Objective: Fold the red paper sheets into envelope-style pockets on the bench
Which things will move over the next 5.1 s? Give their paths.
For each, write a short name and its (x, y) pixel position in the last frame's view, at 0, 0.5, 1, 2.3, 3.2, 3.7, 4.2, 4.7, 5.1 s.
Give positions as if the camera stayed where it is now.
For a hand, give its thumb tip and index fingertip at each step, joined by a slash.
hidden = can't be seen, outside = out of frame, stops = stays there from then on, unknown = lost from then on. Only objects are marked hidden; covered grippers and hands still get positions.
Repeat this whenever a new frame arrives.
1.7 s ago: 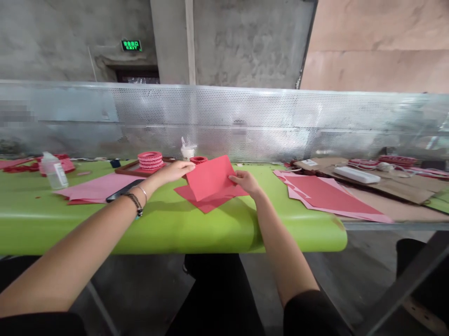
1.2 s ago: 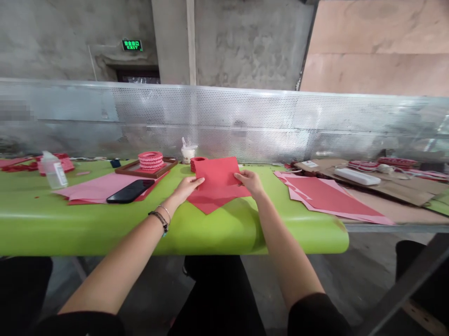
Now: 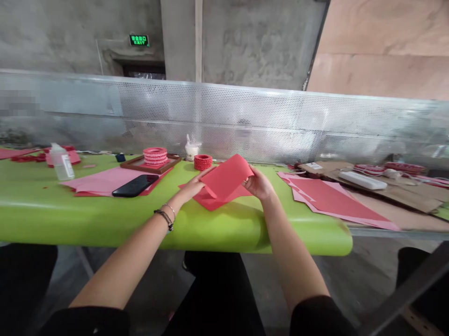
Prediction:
red paper sheet: (227, 178) (220, 166) (218, 182) (224, 174) (215, 180) (218, 183) (219, 188) stops
left hand: (212, 181)/(216, 169) (213, 177)/(214, 179) (209, 169)/(215, 178) (211, 168)/(214, 159) (213, 174)/(213, 182) (213, 178)/(208, 184) unknown
right hand: (249, 162)/(245, 168) (216, 181)/(209, 164) (217, 179)/(215, 173) (229, 167)/(231, 173) (221, 174)/(217, 178) (225, 167)/(220, 174) (226, 166)/(224, 176) (227, 164)/(228, 176) (225, 169)/(224, 183)

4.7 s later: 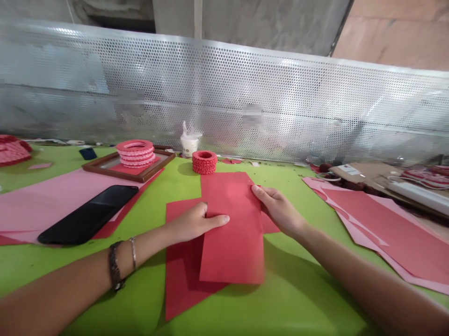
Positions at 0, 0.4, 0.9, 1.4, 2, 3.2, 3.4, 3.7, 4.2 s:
red paper sheet: (233, 232) (231, 229) (230, 229) (231, 221) (227, 209) (225, 192) (232, 193) (225, 223) (220, 228)
left hand: (230, 216)/(210, 220) (228, 213)/(210, 217) (228, 211)/(221, 220) (228, 205)/(230, 211) (221, 196)/(223, 202) (220, 199)/(208, 221) (212, 189)/(209, 199) (212, 183)/(216, 174) (216, 191)/(205, 202)
right hand: (250, 185)/(248, 203) (244, 192)/(240, 210) (245, 193)/(238, 218) (244, 196)/(241, 222) (241, 199)/(241, 226) (254, 184)/(248, 191) (261, 181)/(256, 189) (251, 193)/(249, 202) (239, 205)/(238, 214)

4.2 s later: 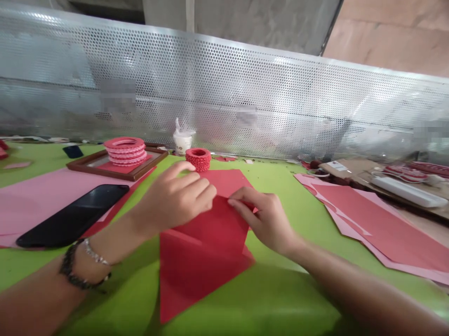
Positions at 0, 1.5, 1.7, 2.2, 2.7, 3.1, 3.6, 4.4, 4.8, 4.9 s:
red paper sheet: (214, 224) (221, 199) (222, 210) (226, 201) (223, 210) (222, 211) (226, 183) (215, 205) (237, 192) (236, 188)
left hand: (210, 187)/(198, 198) (202, 191)/(206, 197) (212, 198)/(210, 206) (210, 191)/(207, 195) (209, 195)/(214, 197) (213, 199)/(209, 197) (199, 180)/(200, 181) (231, 230)/(202, 227) unknown
right hand: (232, 201)/(231, 210) (271, 176)/(265, 183) (242, 201)/(238, 204) (268, 175)/(264, 183) (240, 197)/(237, 203) (239, 201)/(236, 208) (256, 174)/(251, 187) (239, 205)/(229, 198) (282, 168)/(276, 169) (282, 162)/(275, 168)

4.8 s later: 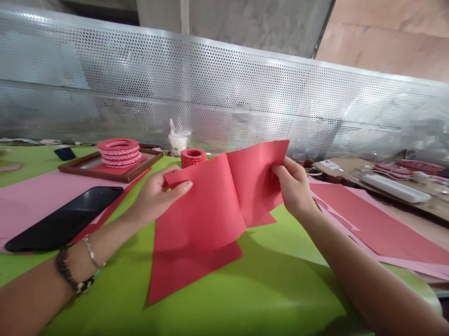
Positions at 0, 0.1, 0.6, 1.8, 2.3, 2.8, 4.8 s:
red paper sheet: (230, 191) (229, 187) (219, 206) (218, 222) (211, 228) (200, 215) (218, 186)
right hand: (273, 167)/(267, 168) (272, 161)/(266, 168) (244, 184)/(237, 198) (257, 169)/(262, 192) (251, 176)/(264, 201) (249, 177)/(260, 202) (264, 160)/(254, 167)

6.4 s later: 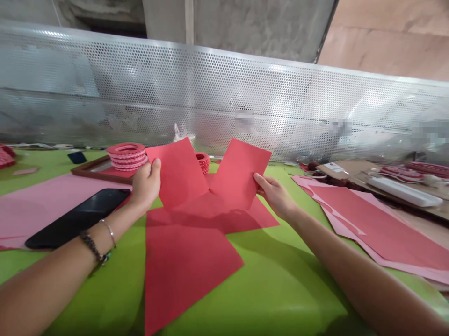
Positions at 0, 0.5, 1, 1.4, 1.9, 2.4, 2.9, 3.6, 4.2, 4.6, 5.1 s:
red paper sheet: (240, 175) (246, 174) (224, 183) (216, 196) (216, 205) (224, 211) (225, 213) (225, 217) (225, 214) (224, 207) (228, 201)
torn red paper half: (178, 173) (184, 209) (184, 229) stops
left hand: (156, 162)/(153, 176) (180, 195)/(177, 196) (211, 202)/(204, 217) (211, 209)/(205, 220) (212, 204)/(193, 211) (213, 203)/(204, 213) (214, 203)/(206, 218) (215, 208)/(205, 222) (213, 204)/(203, 221) (211, 199)/(205, 215) (215, 206)/(208, 220)
right hand: (254, 172)/(247, 184) (256, 172)/(253, 180) (234, 190)/(238, 206) (238, 201)/(218, 189) (229, 219)/(222, 191) (228, 199)/(224, 202) (235, 189)/(246, 207) (237, 185)/(245, 206) (233, 191)/(234, 215) (231, 194)/(233, 216) (236, 188)/(244, 211)

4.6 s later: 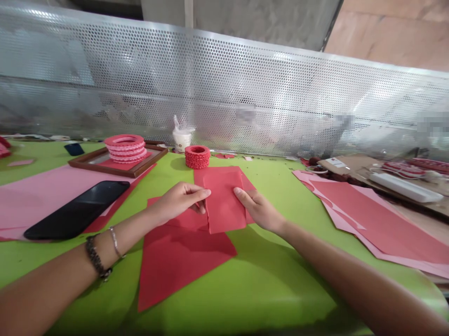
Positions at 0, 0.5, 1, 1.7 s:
red paper sheet: (224, 201) (228, 194) (226, 190) (222, 235)
left hand: (211, 193)/(205, 208) (215, 200)/(208, 213) (210, 193)/(206, 210) (223, 209)/(225, 203)
right hand: (232, 187)/(233, 209) (237, 181)/(245, 204) (234, 182)/(236, 205) (221, 220)/(237, 230)

